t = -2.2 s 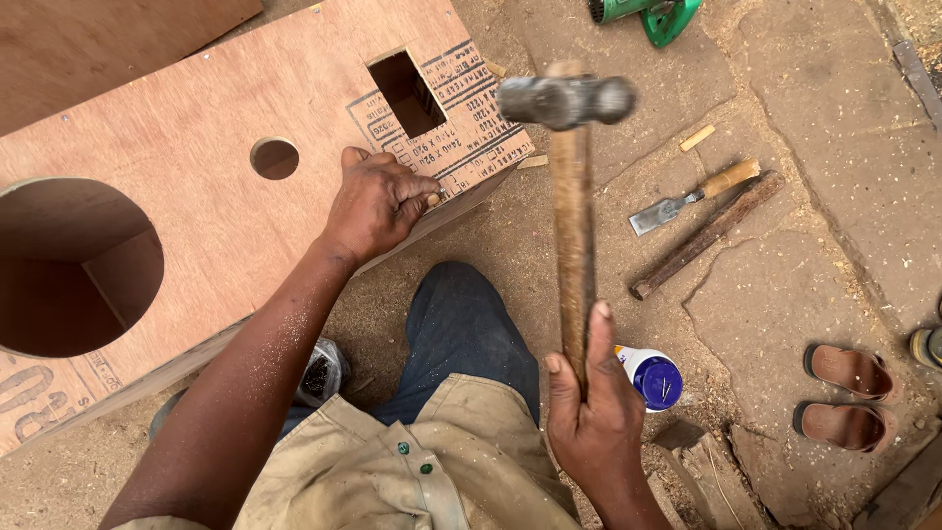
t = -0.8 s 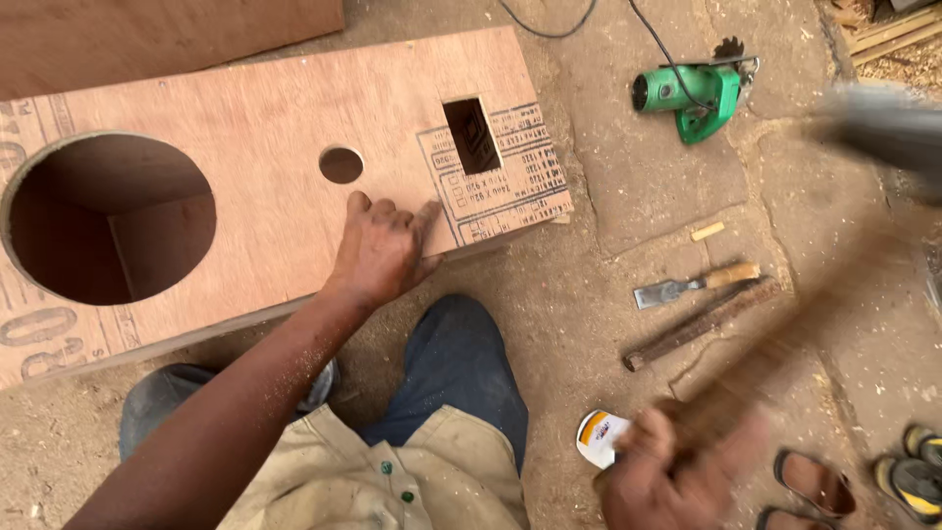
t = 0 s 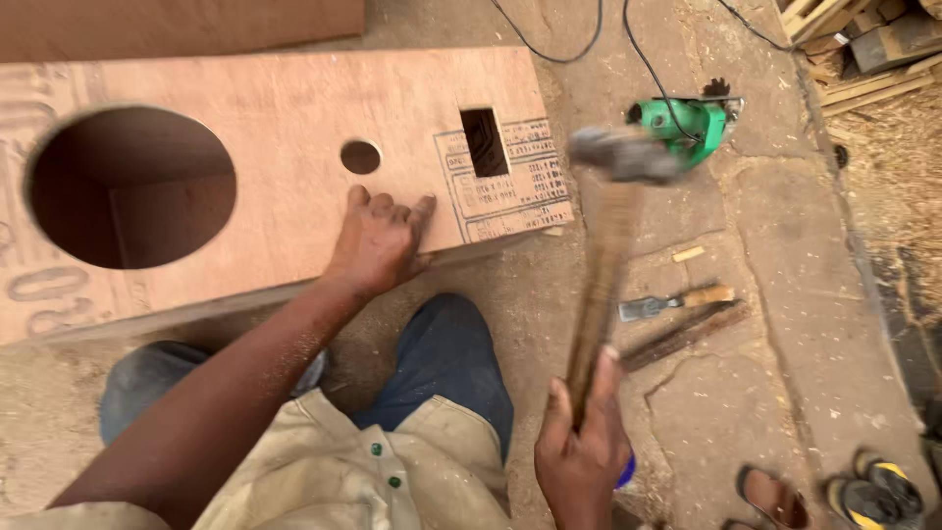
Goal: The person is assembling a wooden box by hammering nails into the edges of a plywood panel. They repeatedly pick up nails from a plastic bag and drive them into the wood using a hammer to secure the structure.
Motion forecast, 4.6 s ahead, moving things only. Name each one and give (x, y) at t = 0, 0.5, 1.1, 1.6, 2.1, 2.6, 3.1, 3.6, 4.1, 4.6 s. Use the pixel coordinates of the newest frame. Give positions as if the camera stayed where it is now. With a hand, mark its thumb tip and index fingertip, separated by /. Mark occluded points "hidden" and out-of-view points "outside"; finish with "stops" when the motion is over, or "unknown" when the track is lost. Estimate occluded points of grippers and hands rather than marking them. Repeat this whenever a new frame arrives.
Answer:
ball-peen hammer with wooden handle: (606, 272) (696, 342) (527, 345) (563, 362) (585, 372) (572, 372) (524, 342) (501, 322) (474, 334) (513, 349)
small metal nail: hidden hidden hidden (443, 473) (385, 289) (389, 262) stops
left hand: (429, 275)/(428, 210) (424, 283)/(418, 215) (407, 413)/(428, 389) (434, 473)/(447, 461) (381, 296)/(384, 287) (386, 266)/(388, 264) (388, 270)/(389, 264) (388, 272)/(392, 264) (356, 288)/(339, 223) (245, 319)/(247, 263)
right hand: (568, 413)/(619, 377) (565, 413)/(623, 393) (447, 450)/(477, 416) (466, 456)/(502, 412) (512, 442)/(536, 414) (509, 455)/(528, 429) (510, 433)/(520, 428) (484, 414)/(507, 397) (480, 420)/(501, 407) (497, 437)/(508, 428)

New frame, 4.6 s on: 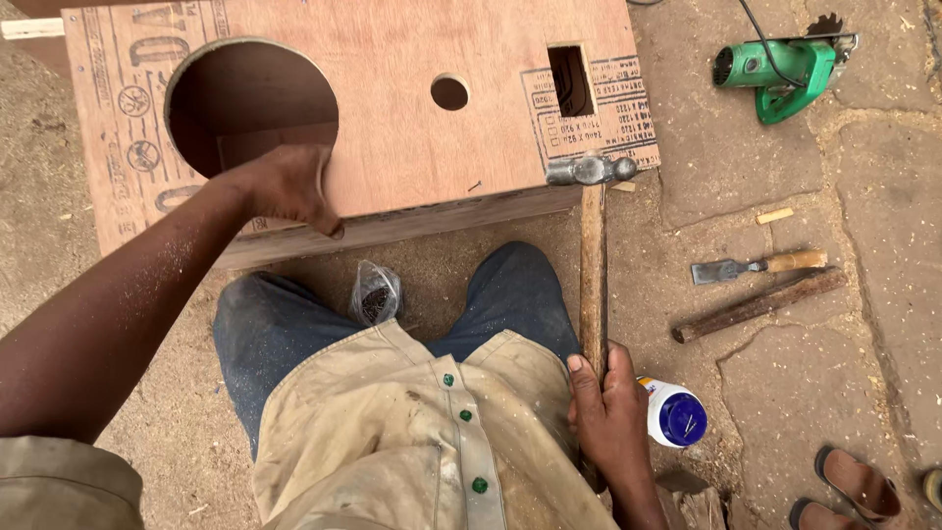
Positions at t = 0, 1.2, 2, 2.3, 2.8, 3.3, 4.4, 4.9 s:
ball-peen hammer with wooden handle: (593, 280) (540, 252) (523, 258) (523, 270) (527, 224) (593, 265) (553, 330) (574, 313)
left hand: (331, 239)/(331, 186) (329, 244)/(322, 205) (324, 256)/(322, 206) (327, 252)/(320, 207) (327, 255)/(311, 219) (330, 250)/(317, 181) (388, 310)/(381, 310) (358, 302)/(362, 299)
right hand: (574, 364)/(583, 358) (565, 347)/(582, 345) (543, 349)/(564, 344) (554, 347)/(572, 346) (554, 332)/(575, 323) (561, 360)/(577, 364) (548, 394)/(559, 399) (560, 392)/(565, 391)

